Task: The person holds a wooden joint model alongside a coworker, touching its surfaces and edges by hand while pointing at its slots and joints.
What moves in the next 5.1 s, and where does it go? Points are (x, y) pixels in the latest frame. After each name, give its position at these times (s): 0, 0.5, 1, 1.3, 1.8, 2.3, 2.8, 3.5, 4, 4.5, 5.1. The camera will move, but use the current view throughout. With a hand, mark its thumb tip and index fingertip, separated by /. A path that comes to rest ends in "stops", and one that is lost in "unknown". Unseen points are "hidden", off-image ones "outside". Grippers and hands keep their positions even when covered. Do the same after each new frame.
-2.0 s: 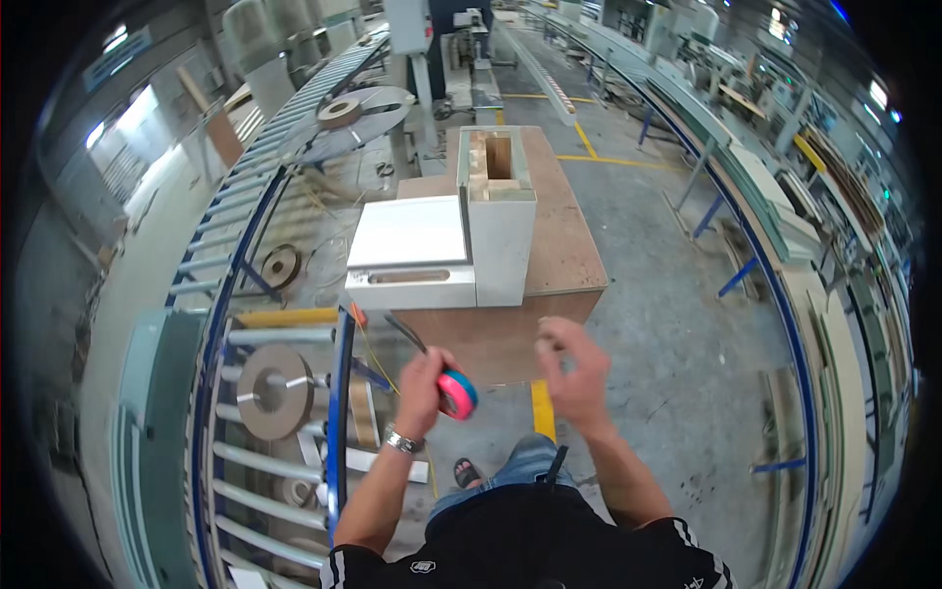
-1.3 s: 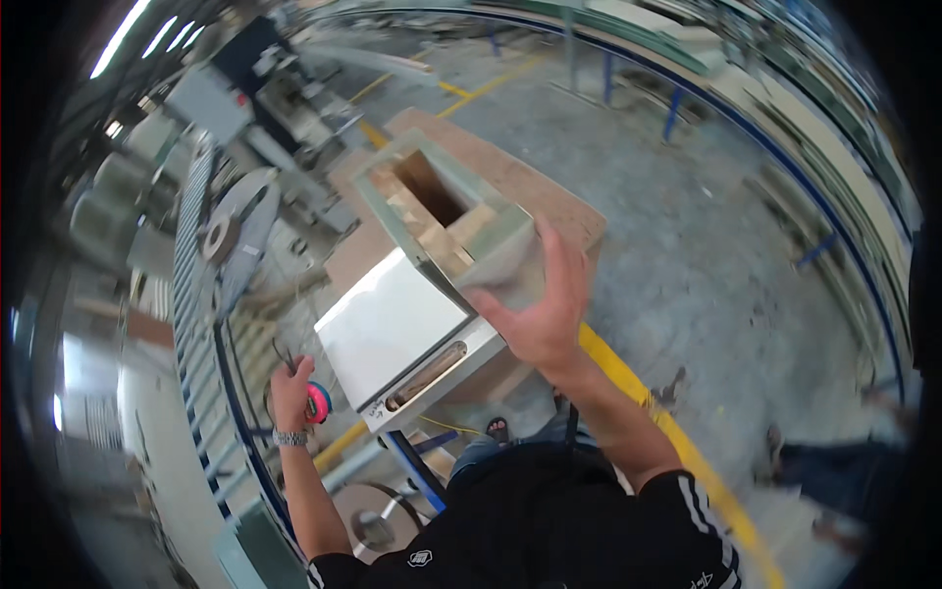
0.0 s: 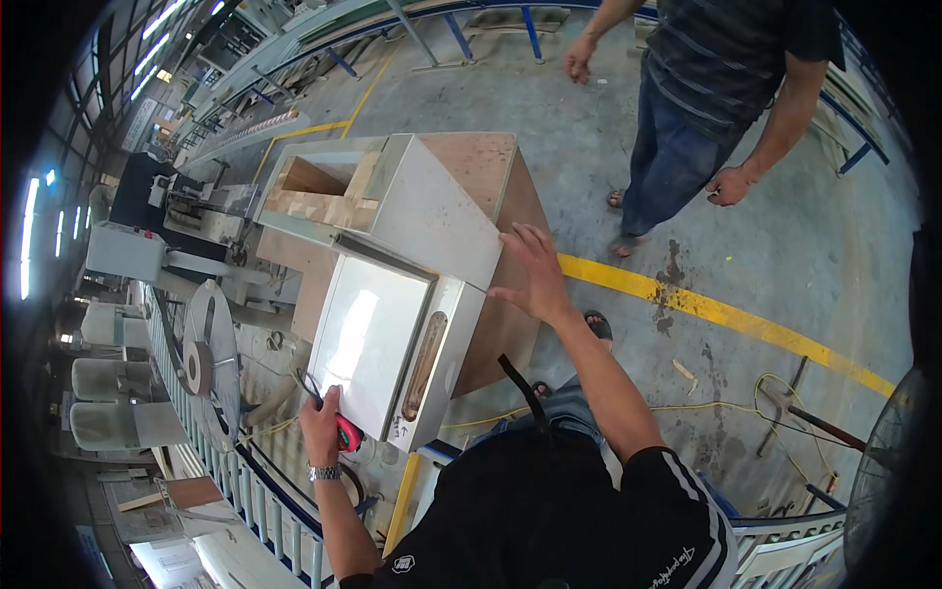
pink tape measure with black strap: (347, 434) (351, 423) (363, 422) (366, 417) (366, 424) (368, 423) (370, 422) (370, 424) stops
L-shaped wooden joint model: (390, 268) (388, 264) (379, 275) (376, 268) (372, 273) (375, 272) (361, 277) (365, 272) (362, 272) stops
left hand: (332, 386)/(328, 410) (335, 377)/(337, 397) (343, 378)/(341, 383) (345, 375)/(342, 380) (344, 381)/(342, 381) stops
right hand: (495, 294)/(507, 238) (471, 277)/(477, 289) (440, 383)/(453, 389) (441, 384)/(455, 392) (446, 390)/(459, 394) (445, 388)/(456, 383) (416, 311)/(462, 242) (431, 329)/(463, 259) (452, 322)/(457, 279) (420, 210)/(385, 198) (418, 234)/(392, 201)

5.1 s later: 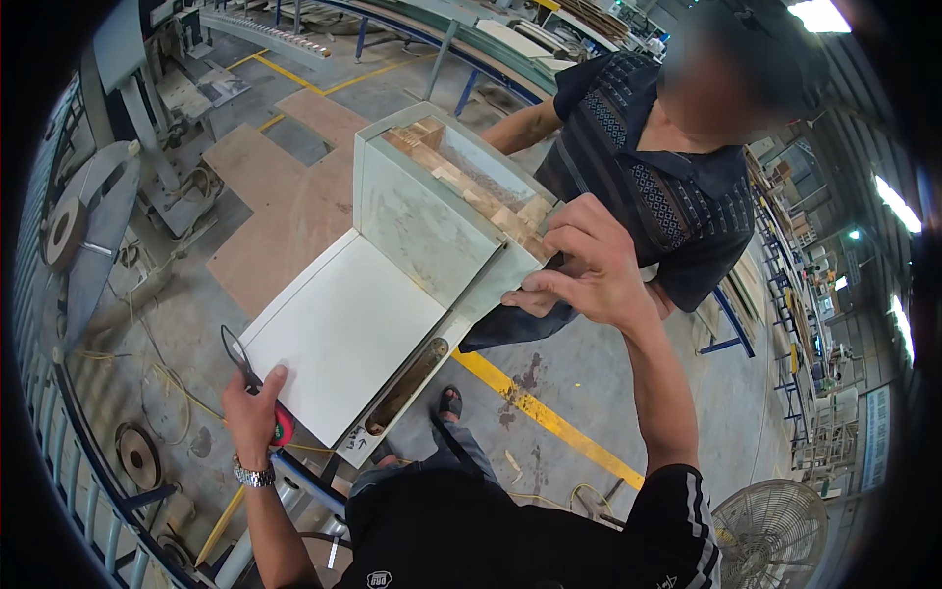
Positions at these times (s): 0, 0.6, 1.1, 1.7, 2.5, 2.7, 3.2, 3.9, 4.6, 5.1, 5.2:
pink tape measure with black strap: (281, 426) (280, 424) (280, 423) (281, 421) (278, 432) (276, 433) (264, 443) (305, 318) (314, 311) (316, 298) (313, 297)
L-shaped wooden joint model: (408, 265) (411, 262) (409, 264) (411, 263) (407, 266) (404, 271) (367, 307) (396, 290) (412, 263) (388, 228) (375, 222)
left hand: (279, 368)/(263, 364) (278, 364)/(264, 366) (277, 365)/(263, 370) (279, 362)/(265, 368) (276, 371)/(263, 374) (272, 376)/(259, 382) (260, 387)/(251, 407) (305, 257)/(300, 262) (320, 250)/(314, 259) (322, 237)/(311, 248) (322, 235)/(310, 246)
right hand: (541, 279)/(556, 249) (536, 283)/(558, 249) (543, 289)/(554, 261) (547, 287)/(553, 257) (518, 280)/(586, 226) (496, 288)/(570, 226) (492, 318)/(554, 242) (529, 308)/(596, 263) (546, 250)/(535, 258) (517, 173)/(508, 200) (509, 154)/(503, 179)

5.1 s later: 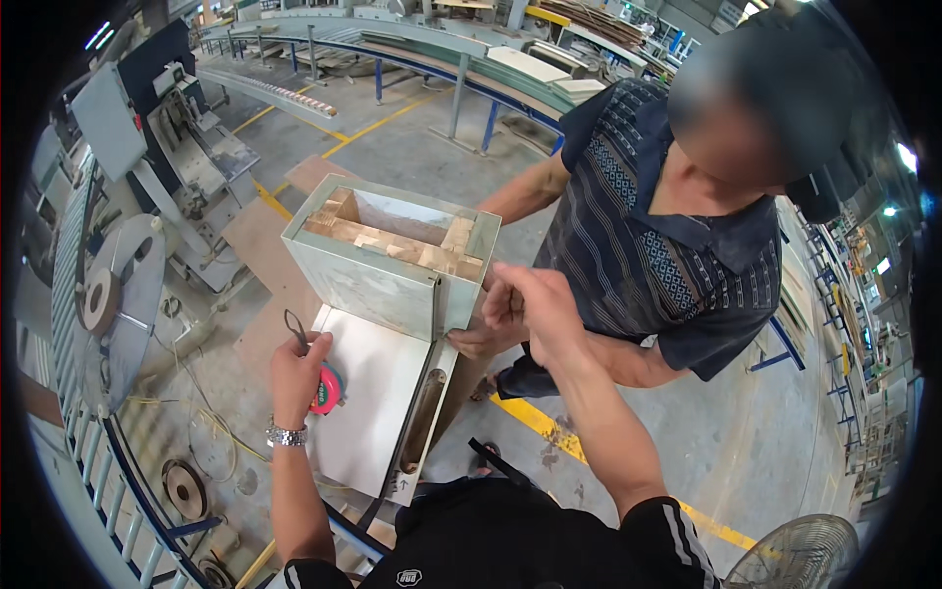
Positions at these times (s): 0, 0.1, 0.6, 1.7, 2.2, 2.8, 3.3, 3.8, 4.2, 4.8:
right hand: (498, 268)/(490, 300) (488, 245)/(484, 275) (479, 236)/(478, 256) (478, 239)/(475, 258) (480, 241)/(475, 259) (482, 243)/(477, 261) (477, 246)/(466, 259) (474, 255)/(464, 288) (463, 299)/(453, 318) (457, 335)/(451, 336)

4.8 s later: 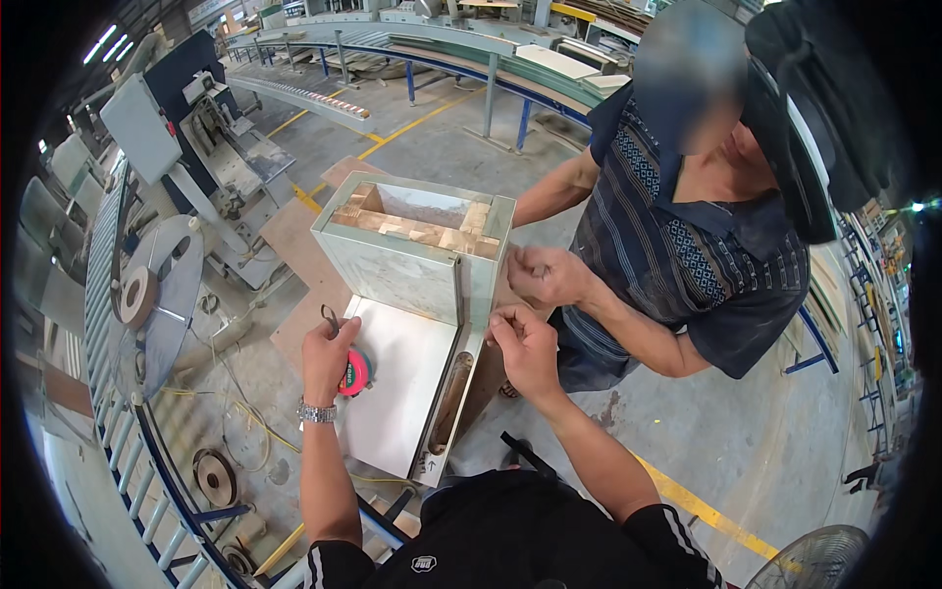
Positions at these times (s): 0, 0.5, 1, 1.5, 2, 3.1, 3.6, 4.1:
right hand: (493, 317)/(488, 319) (515, 310)/(515, 295) (534, 228)/(527, 215) (511, 209)/(496, 198) (536, 240)/(523, 233) (542, 413)/(532, 411) (523, 422)/(516, 418) (518, 442)/(518, 445)

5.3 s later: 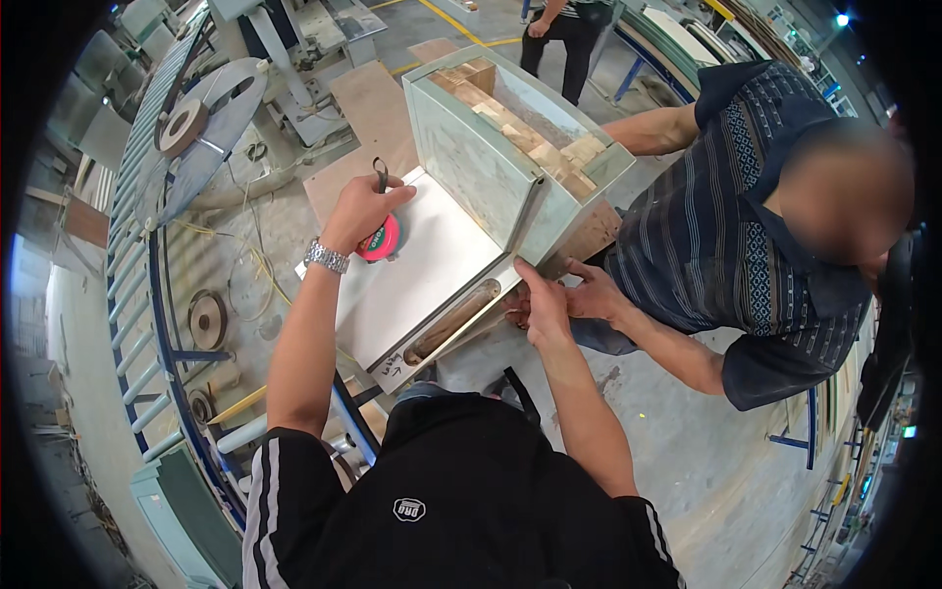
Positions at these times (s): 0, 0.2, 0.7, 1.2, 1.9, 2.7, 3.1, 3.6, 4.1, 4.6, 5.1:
pink tape measure with black strap: (378, 237) (377, 238) (372, 238) (371, 238) (369, 238) (362, 236) (362, 236) (365, 238) (362, 226) (369, 230) (377, 231)
right hand: (517, 261)/(515, 280) (515, 258)/(507, 278) (481, 290)/(475, 322) (506, 274)/(494, 305) (476, 303)/(464, 329) (438, 331)/(440, 340) (440, 330)/(439, 337) (460, 319)/(453, 346) (470, 325)/(462, 345) (514, 349)/(507, 359) (562, 411)/(556, 418)

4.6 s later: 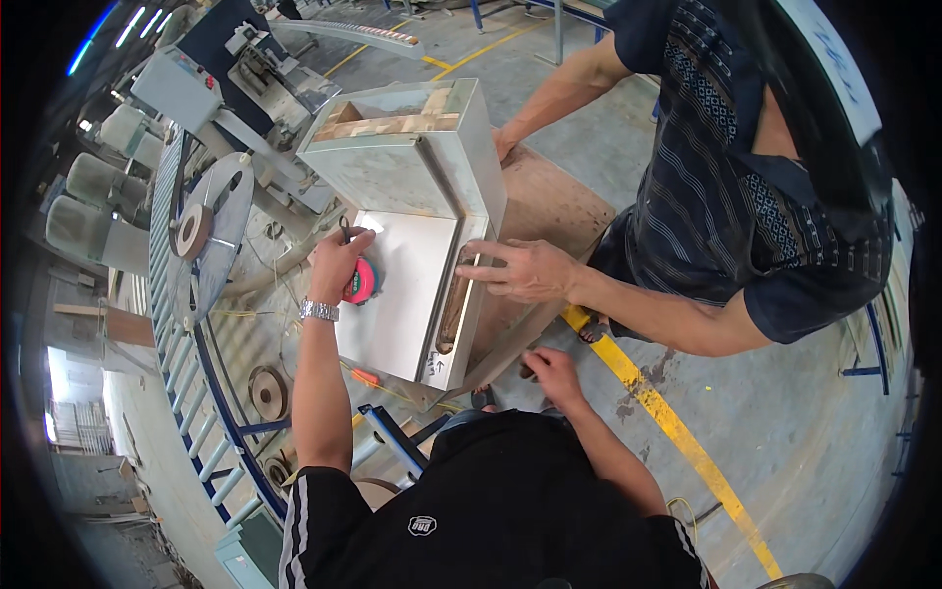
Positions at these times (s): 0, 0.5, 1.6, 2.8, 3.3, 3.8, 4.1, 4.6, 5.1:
right hand: (525, 354)/(524, 365) (607, 402)/(604, 410) (601, 405)/(597, 412) (598, 405)/(595, 410) (598, 404)/(595, 409) (543, 345)/(548, 327) (450, 147)/(498, 88) (461, 170)/(488, 144) (474, 211)/(519, 187)

